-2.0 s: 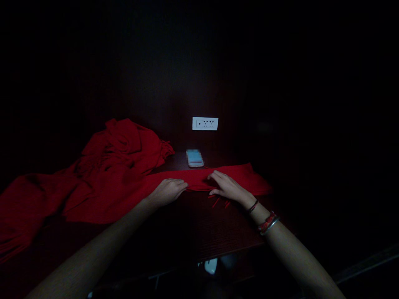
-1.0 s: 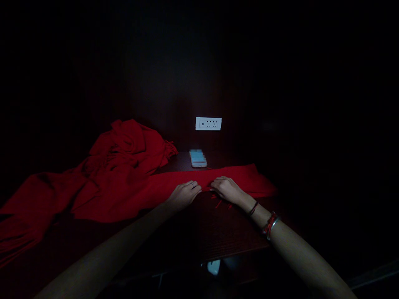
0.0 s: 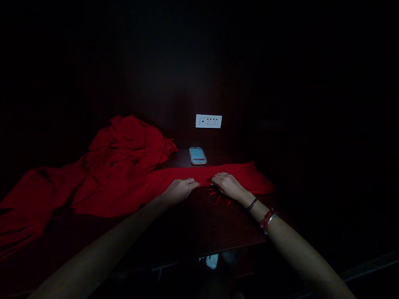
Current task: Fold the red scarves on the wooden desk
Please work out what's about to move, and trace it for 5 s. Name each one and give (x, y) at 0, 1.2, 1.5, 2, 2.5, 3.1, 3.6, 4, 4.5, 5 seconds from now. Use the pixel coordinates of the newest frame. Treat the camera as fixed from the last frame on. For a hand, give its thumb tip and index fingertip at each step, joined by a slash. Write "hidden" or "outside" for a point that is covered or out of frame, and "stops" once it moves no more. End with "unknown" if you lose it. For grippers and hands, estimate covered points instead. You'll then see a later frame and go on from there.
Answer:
left hand: (194, 189)/(198, 188) (198, 180)/(202, 173) (196, 182)/(200, 173) (186, 191)/(194, 189) (187, 190)/(186, 192) (166, 187)/(172, 186) (167, 181)/(170, 185) (170, 194)/(171, 192) (163, 194)/(166, 194) (153, 191)/(164, 188)
right hand: (212, 184)/(212, 185) (215, 196)/(205, 189) (216, 197)/(205, 191) (215, 191)/(211, 189) (199, 191)/(196, 184) (202, 183)/(197, 181) (203, 181)/(199, 181) (204, 180)/(199, 180) (200, 187)/(199, 186) (203, 184)/(202, 185)

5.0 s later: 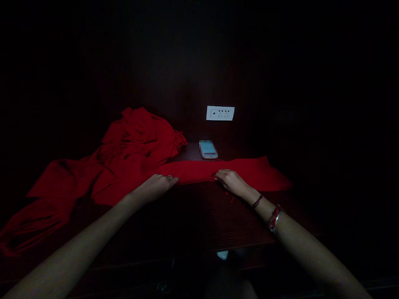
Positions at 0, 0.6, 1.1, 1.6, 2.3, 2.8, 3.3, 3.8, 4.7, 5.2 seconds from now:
left hand: (166, 184)/(176, 182) (174, 186)/(176, 182) (170, 181)/(171, 182) (173, 184)/(168, 183) (161, 189)/(166, 185) (176, 192)/(181, 178) (185, 178)/(188, 166) (180, 194)/(184, 183) (174, 186)/(175, 186) (180, 187)/(181, 184)
right hand: (216, 179)/(214, 180) (206, 181)/(205, 182) (203, 183)/(204, 176) (206, 178)/(202, 181) (199, 183)/(197, 183) (196, 189)/(195, 190) (199, 194)/(192, 194) (201, 184)/(196, 182) (203, 177)/(200, 175) (216, 190)/(207, 185)

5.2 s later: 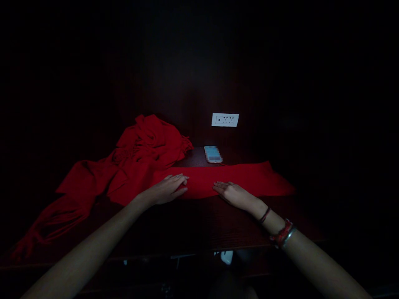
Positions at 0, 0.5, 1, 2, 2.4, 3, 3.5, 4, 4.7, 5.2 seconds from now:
left hand: (187, 189)/(188, 186) (199, 193)/(203, 176) (204, 187)/(204, 173) unknown
right hand: (220, 193)/(212, 188) (221, 200)/(210, 194) (220, 179)/(218, 167) (251, 170)/(257, 165) (271, 173)/(269, 172) (292, 185)/(286, 183) (297, 188)/(288, 189) (274, 185)/(277, 180) (272, 184)/(277, 178) (259, 185)/(257, 175)

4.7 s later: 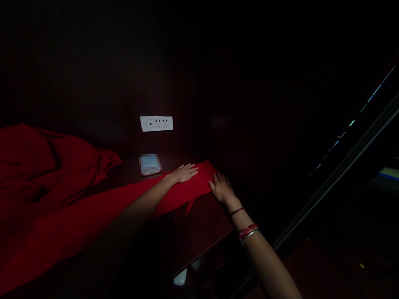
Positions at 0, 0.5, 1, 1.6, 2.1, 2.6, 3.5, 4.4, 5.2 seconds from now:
long red fringed scarf: (115, 209) (107, 211) (103, 211) (106, 206) (105, 205) (104, 204) (105, 203) (103, 208) (99, 210)
left hand: (197, 173)/(199, 168) (153, 206)/(158, 189) (126, 227)/(136, 205) (104, 224)/(128, 209) (115, 223)/(127, 209) (124, 212)/(128, 209) (137, 209)/(134, 209) (99, 230)/(102, 229) (84, 233)/(86, 230)
right hand: (209, 181)/(213, 173) (196, 187)/(194, 176) (174, 199)/(170, 185) (148, 218)/(141, 205) (147, 207)/(147, 206) (148, 212)/(144, 202) (146, 205)/(149, 205) (135, 218)/(133, 210) (104, 231)/(106, 221)

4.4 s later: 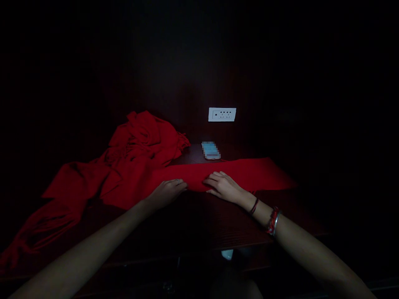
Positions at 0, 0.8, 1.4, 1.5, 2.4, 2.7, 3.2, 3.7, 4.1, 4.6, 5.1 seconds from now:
left hand: (184, 191)/(184, 191) (176, 189)/(176, 188) (175, 185)/(177, 186) (175, 185)/(176, 185) (150, 191)/(152, 190) (150, 190)/(150, 189) (152, 190)/(149, 189) (153, 191)/(153, 190) (108, 188)/(119, 179) (65, 148)/(65, 139) unknown
right hand: (207, 191)/(204, 185) (187, 192)/(187, 186) (185, 191)/(186, 186) (186, 187)/(188, 188) (172, 190)/(174, 190) (176, 188)/(177, 189) (163, 188)/(164, 190) (161, 190)/(162, 188) (164, 182)/(167, 185) (171, 176)/(173, 179) (174, 181)/(175, 183)

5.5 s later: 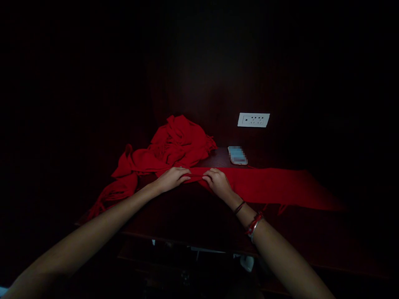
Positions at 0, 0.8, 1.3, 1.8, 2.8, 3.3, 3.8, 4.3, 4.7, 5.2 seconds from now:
long red fringed scarf: (209, 176) (210, 176) (210, 179) (210, 179) (210, 182) (213, 185) stops
left hand: (191, 178)/(192, 177) (179, 178)/(178, 178) (174, 187)/(177, 187) (167, 185)/(172, 180) (172, 199)/(179, 200) (208, 191)/(208, 181) (212, 192)/(211, 179) (214, 186)/(216, 177) (220, 192)/(223, 177) (212, 190)/(216, 178)
right hand: (204, 176)/(203, 177) (199, 185)/(197, 185) (196, 194)/(195, 194) (197, 195)/(196, 195) (207, 198)/(205, 198) (234, 196)/(229, 183) (241, 197)/(237, 184) (243, 189)/(242, 179) unknown

